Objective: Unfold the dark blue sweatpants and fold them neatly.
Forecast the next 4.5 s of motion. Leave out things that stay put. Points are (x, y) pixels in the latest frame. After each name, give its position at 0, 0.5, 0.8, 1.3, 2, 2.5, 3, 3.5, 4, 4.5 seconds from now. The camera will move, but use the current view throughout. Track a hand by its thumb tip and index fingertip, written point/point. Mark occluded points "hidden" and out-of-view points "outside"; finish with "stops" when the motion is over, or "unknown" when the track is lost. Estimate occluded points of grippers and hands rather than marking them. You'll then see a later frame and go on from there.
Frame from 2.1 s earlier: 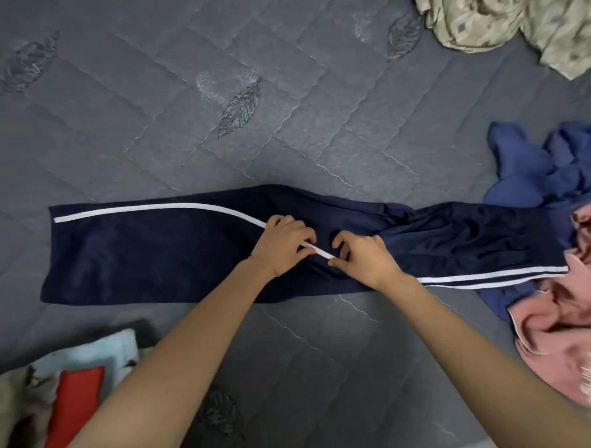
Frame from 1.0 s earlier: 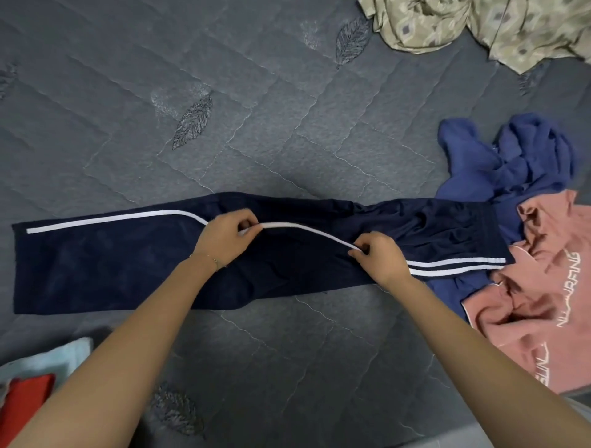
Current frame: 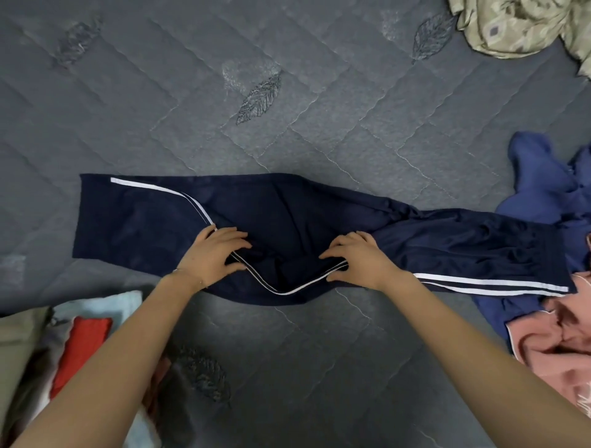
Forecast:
dark blue sweatpants with white stripes: (305, 242) (288, 241) (283, 216) (300, 230) (311, 234) (312, 228) (351, 233) (350, 237) (348, 235) (323, 227)
left hand: (248, 264)/(252, 244) (219, 211)/(217, 214) (195, 124)/(199, 133) (226, 258)/(230, 257) (277, 248)/(281, 226) (375, 252)/(377, 227) (421, 268)/(426, 261) (445, 285)/(444, 275) (339, 247)/(337, 216) (193, 220)/(182, 187)
right hand: (324, 274)/(317, 251) (331, 216)/(329, 212) (345, 169)/(341, 165) (331, 260)/(333, 245) (368, 245)/(376, 227) (438, 265)/(448, 238) (509, 268)/(494, 247) (516, 287)/(505, 267) (393, 265)/(405, 225) (257, 229)/(268, 189)

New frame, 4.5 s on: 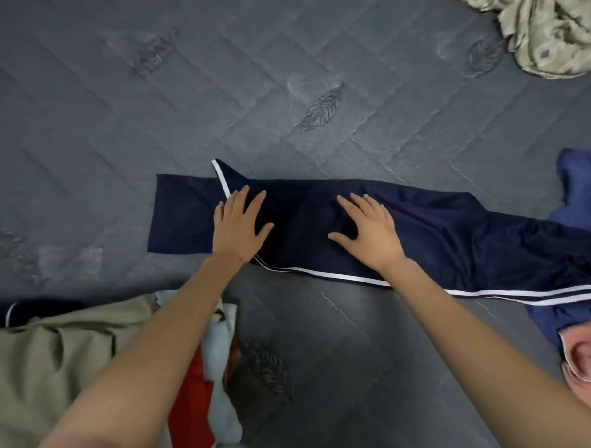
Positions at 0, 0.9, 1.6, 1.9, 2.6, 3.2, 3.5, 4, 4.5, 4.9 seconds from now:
dark blue sweatpants with white stripes: (397, 231) (318, 215) (332, 223) (341, 229) (391, 233) (424, 236) (438, 238) (459, 241) (551, 245) (442, 240)
left hand: (269, 220)/(259, 189) (161, 141)/(155, 132) (175, 227)/(170, 234) (208, 225)/(202, 215) (382, 236)/(379, 202) (512, 260)/(516, 226) (529, 272)/(529, 249) outside/(585, 257) outside (584, 206)/(547, 203)
right hand: (331, 231)/(341, 194) (241, 196)/(263, 161) (265, 244)/(262, 226) (270, 252)/(268, 255) (434, 246)/(450, 215) (560, 255)/(588, 225) (569, 251)/outside outside outside (578, 196)/(545, 200)

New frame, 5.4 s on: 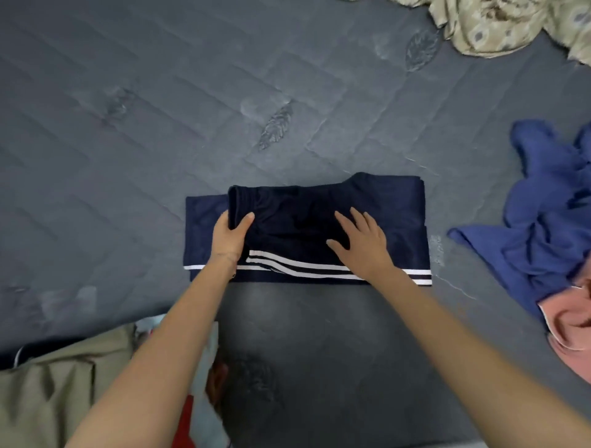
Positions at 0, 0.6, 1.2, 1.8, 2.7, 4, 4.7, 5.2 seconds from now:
dark blue sweatpants with white stripes: (309, 231) (293, 232) (283, 230) (288, 234) (331, 233) (287, 235) (302, 253) (301, 261)
left hand: (252, 213)/(248, 208) (210, 232)/(186, 206) (335, 242)/(337, 223) (394, 280)/(393, 268) (415, 246)/(411, 237) (249, 237)/(220, 228) (273, 238)/(235, 211) (275, 286)/(268, 286)
right hand: (330, 238)/(339, 210) (304, 243)/(314, 215) (368, 251)/(378, 225) (389, 192)/(398, 198) (403, 205)/(403, 198) (309, 211)/(322, 201) (340, 242)/(371, 218) (304, 246)/(311, 240)

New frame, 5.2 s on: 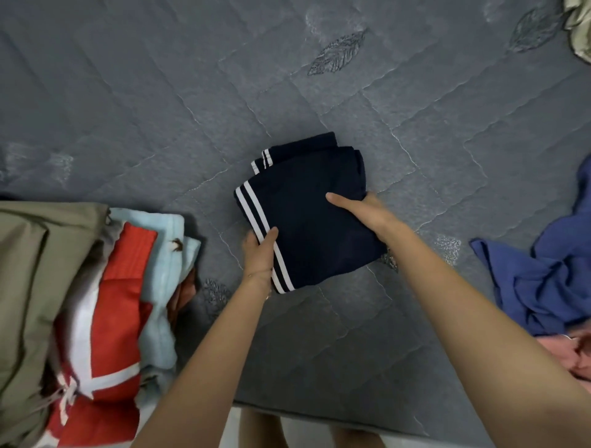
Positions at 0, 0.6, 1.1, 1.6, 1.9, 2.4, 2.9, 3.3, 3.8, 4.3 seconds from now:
dark blue sweatpants with white stripes: (309, 214) (316, 366) hidden hidden hidden hidden outside outside outside outside
left hand: (276, 227)/(268, 225) (262, 286)/(240, 269) unknown
right hand: (325, 196)/(333, 193) (351, 270)/(366, 259) unknown

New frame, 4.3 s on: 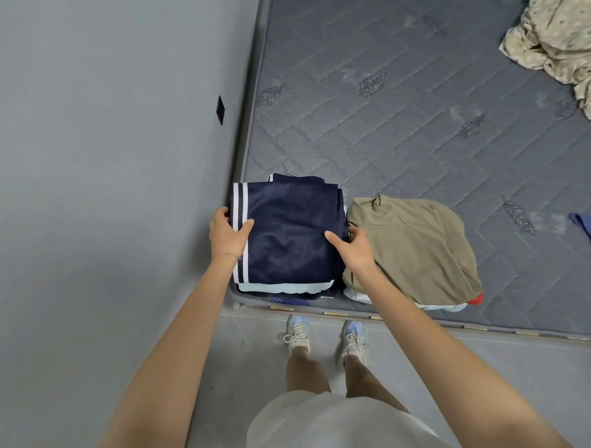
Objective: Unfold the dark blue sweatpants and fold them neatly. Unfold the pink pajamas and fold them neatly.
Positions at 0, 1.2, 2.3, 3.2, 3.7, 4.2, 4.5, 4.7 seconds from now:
dark blue sweatpants with white stripes: (288, 231) (252, 215) stops
left hand: (252, 221)/(229, 210) (511, 266)/(508, 226) outside outside outside outside outside outside
right hand: (325, 232)/(338, 231) (564, 300)/outside outside outside outside outside outside outside

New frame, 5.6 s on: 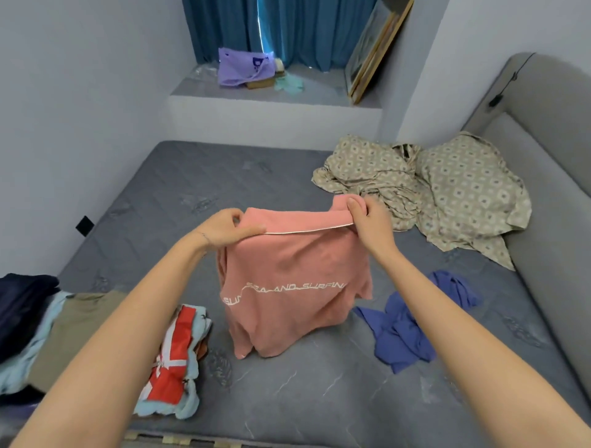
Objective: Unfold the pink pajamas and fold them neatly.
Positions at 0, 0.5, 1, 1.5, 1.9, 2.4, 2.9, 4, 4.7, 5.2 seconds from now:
pink pajama shirt: (294, 277) (289, 279) (271, 279) (269, 293) (281, 298) (287, 283) (302, 285) (334, 380) (311, 388) (312, 363)
left hand: (264, 229)/(246, 232) (229, 228)/(228, 234) (218, 222)/(219, 221) (261, 233)/(261, 233) (277, 259)/(296, 238) (266, 263)/(256, 244) (277, 258)/(284, 250) (289, 387)/(299, 360) (275, 360)/(291, 347) (273, 324)/(284, 311)
right hand: (352, 200)/(355, 215) (323, 220)/(337, 238) (305, 236)/(309, 232) (276, 232)/(272, 239) (295, 237)/(287, 247) (304, 221)/(293, 228) (323, 199)/(305, 200) (385, 332)/(395, 333) (382, 335)/(391, 352) (374, 301)/(372, 309)

